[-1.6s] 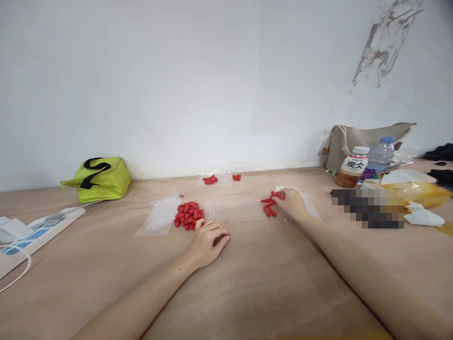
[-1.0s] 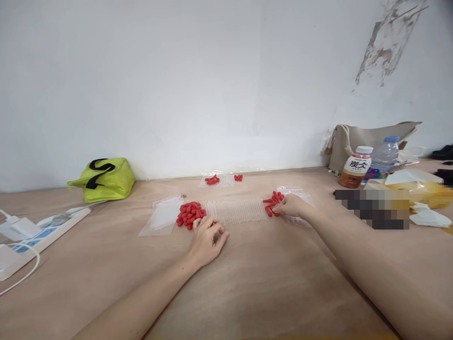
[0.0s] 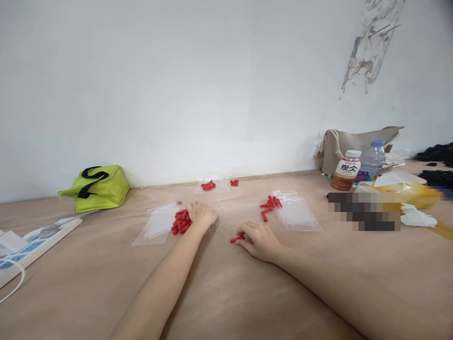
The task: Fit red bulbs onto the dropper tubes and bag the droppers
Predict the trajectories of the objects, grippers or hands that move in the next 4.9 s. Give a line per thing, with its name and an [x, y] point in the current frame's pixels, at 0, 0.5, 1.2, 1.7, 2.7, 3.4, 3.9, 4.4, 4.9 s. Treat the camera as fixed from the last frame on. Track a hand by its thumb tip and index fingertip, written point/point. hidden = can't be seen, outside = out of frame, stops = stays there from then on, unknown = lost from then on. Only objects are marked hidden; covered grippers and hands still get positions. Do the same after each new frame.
red rubber bulb: [236, 239] [235, 238] [239, 232] [239, 234] [240, 241] [240, 241] [239, 229] [279, 188] [280, 197]
clear glass dropper tube: hidden [215, 209] [225, 233] [227, 235] [227, 242] [227, 243] [227, 237] [287, 197] hidden
left hand: [212, 210]/[207, 211] [216, 203]/[215, 208] [220, 236]/[226, 237] [222, 239]/[228, 241] [226, 242]/[231, 245] [226, 243]/[227, 244] [226, 242]/[226, 247] [229, 245]/[233, 243] [228, 245]/[232, 246]
right hand: [238, 241]/[240, 237] [238, 238]/[234, 238] [241, 234]/[233, 232] [240, 236]/[233, 235] [237, 245]/[234, 244] [237, 247]/[238, 246] [234, 237]/[236, 230] [275, 192]/[274, 188] [273, 198]/[277, 199]

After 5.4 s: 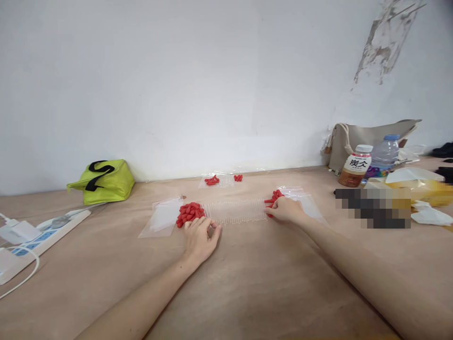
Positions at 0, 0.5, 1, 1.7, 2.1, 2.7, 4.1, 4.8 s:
red rubber bulb: [269, 212] [242, 225] [239, 232] [244, 224] [246, 223] [245, 226] [248, 234] [276, 185]
clear glass dropper tube: hidden hidden hidden [226, 210] [233, 225] [234, 227] [235, 237] [278, 206]
left hand: [220, 226]/[215, 231] [204, 206]/[201, 206] [209, 208]/[205, 208] [223, 210]/[222, 212] [229, 228]/[233, 227] [230, 231]/[235, 228] [236, 236]/[241, 237] [235, 235]/[240, 234]
right hand: [266, 209]/[275, 219] [245, 225]/[250, 229] [241, 236]/[245, 235] [246, 228]/[245, 226] [248, 227]/[239, 224] [247, 229]/[239, 227] [245, 237]/[238, 235] [274, 188]/[272, 185]

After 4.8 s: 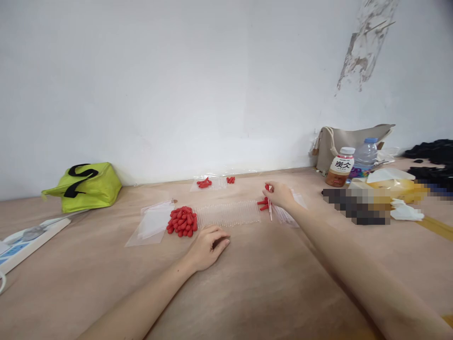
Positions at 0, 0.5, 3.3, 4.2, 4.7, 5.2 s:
red rubber bulb: [268, 187] [267, 197] hidden hidden hidden hidden
red rubber bulb: [263, 208] [263, 208] [246, 226] [241, 234] [241, 234] [244, 239]
clear glass dropper tube: hidden hidden [210, 199] [229, 237] [230, 235] [232, 241]
left hand: [228, 240]/[233, 238] [228, 240]/[232, 240] [213, 188]/[210, 192] [224, 241]/[234, 234] [220, 240]/[231, 231] [226, 245]/[236, 241]
right hand: [266, 190]/[265, 187] [264, 200]/[263, 199] [247, 229]/[245, 228] [241, 239]/[233, 235] [240, 239]/[234, 236] [242, 243]/[238, 243]

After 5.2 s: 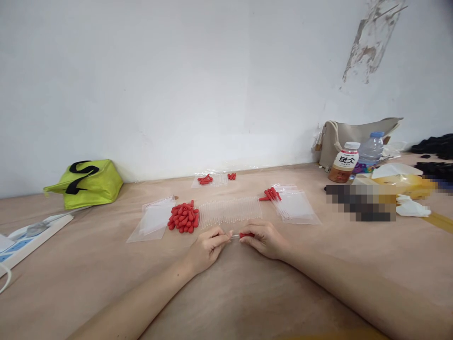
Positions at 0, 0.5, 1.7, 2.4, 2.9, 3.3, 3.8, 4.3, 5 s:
red rubber bulb: [245, 235] [243, 237] [270, 189] hidden hidden hidden hidden hidden hidden
red rubber bulb: [263, 199] [263, 199] [263, 199] hidden hidden hidden hidden [238, 220] [240, 221]
clear glass dropper tube: [233, 237] [232, 238] [279, 205] hidden hidden hidden hidden hidden hidden
clear glass dropper tube: hidden hidden hidden hidden hidden hidden hidden [224, 213] [227, 224]
glass dropper with red bulb: hidden hidden hidden [265, 197] [265, 184] hidden hidden hidden hidden
left hand: [227, 242]/[237, 238] [228, 241]/[238, 237] [228, 243]/[234, 242] [228, 242]/[234, 242] [228, 243]/[234, 242] [228, 242]/[235, 242] [228, 242]/[234, 242] [224, 218]/[230, 219] [219, 230]/[227, 224]
right hand: [242, 240]/[239, 239] [239, 240]/[233, 239] [268, 190]/[269, 185] [262, 197]/[262, 199] [265, 185]/[264, 182] [263, 204]/[263, 208] [263, 207]/[261, 204] [231, 219]/[231, 225] [239, 226]/[234, 222]

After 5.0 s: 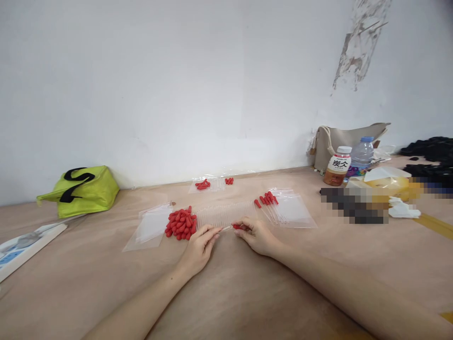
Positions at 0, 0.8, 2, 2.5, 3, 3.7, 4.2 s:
red rubber bulb: [239, 227] [238, 232] [239, 242] [239, 233] [249, 183] [269, 194] hidden
clear glass dropper tube: [225, 230] [226, 234] [228, 243] [228, 235] [249, 205] [277, 209] hidden
left hand: [217, 235]/[225, 229] [219, 240]/[229, 233] [226, 247]/[232, 243] [221, 244]/[230, 235] [220, 240]/[228, 228] [225, 245]/[233, 246] [225, 246]/[232, 247]
right hand: [238, 231]/[232, 227] [237, 235]/[231, 235] [236, 246]/[229, 244] [237, 236]/[232, 230] [242, 192]/[243, 185] [261, 194]/[270, 190] [259, 203]/[267, 210]

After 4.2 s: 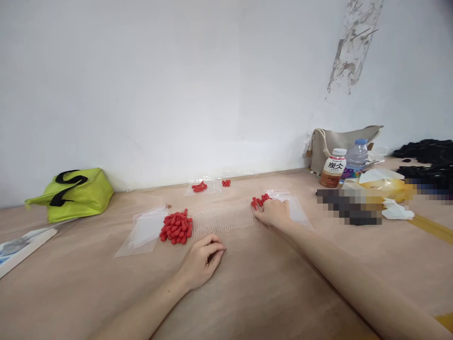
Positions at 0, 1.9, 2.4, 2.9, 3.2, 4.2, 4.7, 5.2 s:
red rubber bulb: hidden hidden [205, 239] [208, 242] [211, 245] [212, 253] [214, 252] [239, 198]
clear glass dropper tube: hidden [236, 235] [229, 234] [223, 241] [224, 244] [225, 251] [225, 250] [249, 210]
left hand: [221, 251]/[228, 252] [190, 212]/[185, 207] [209, 241]/[210, 235] [213, 244]/[215, 242] [214, 246]/[216, 248] [218, 253]/[218, 255] [216, 252]/[220, 252] [210, 245]/[212, 230]
right hand: [256, 206]/[264, 213] [237, 239]/[239, 242] [239, 238]/[234, 235] [234, 242]/[227, 240] [234, 243]/[226, 243] [231, 248]/[232, 253] [230, 247]/[231, 253] [251, 212]/[252, 218]

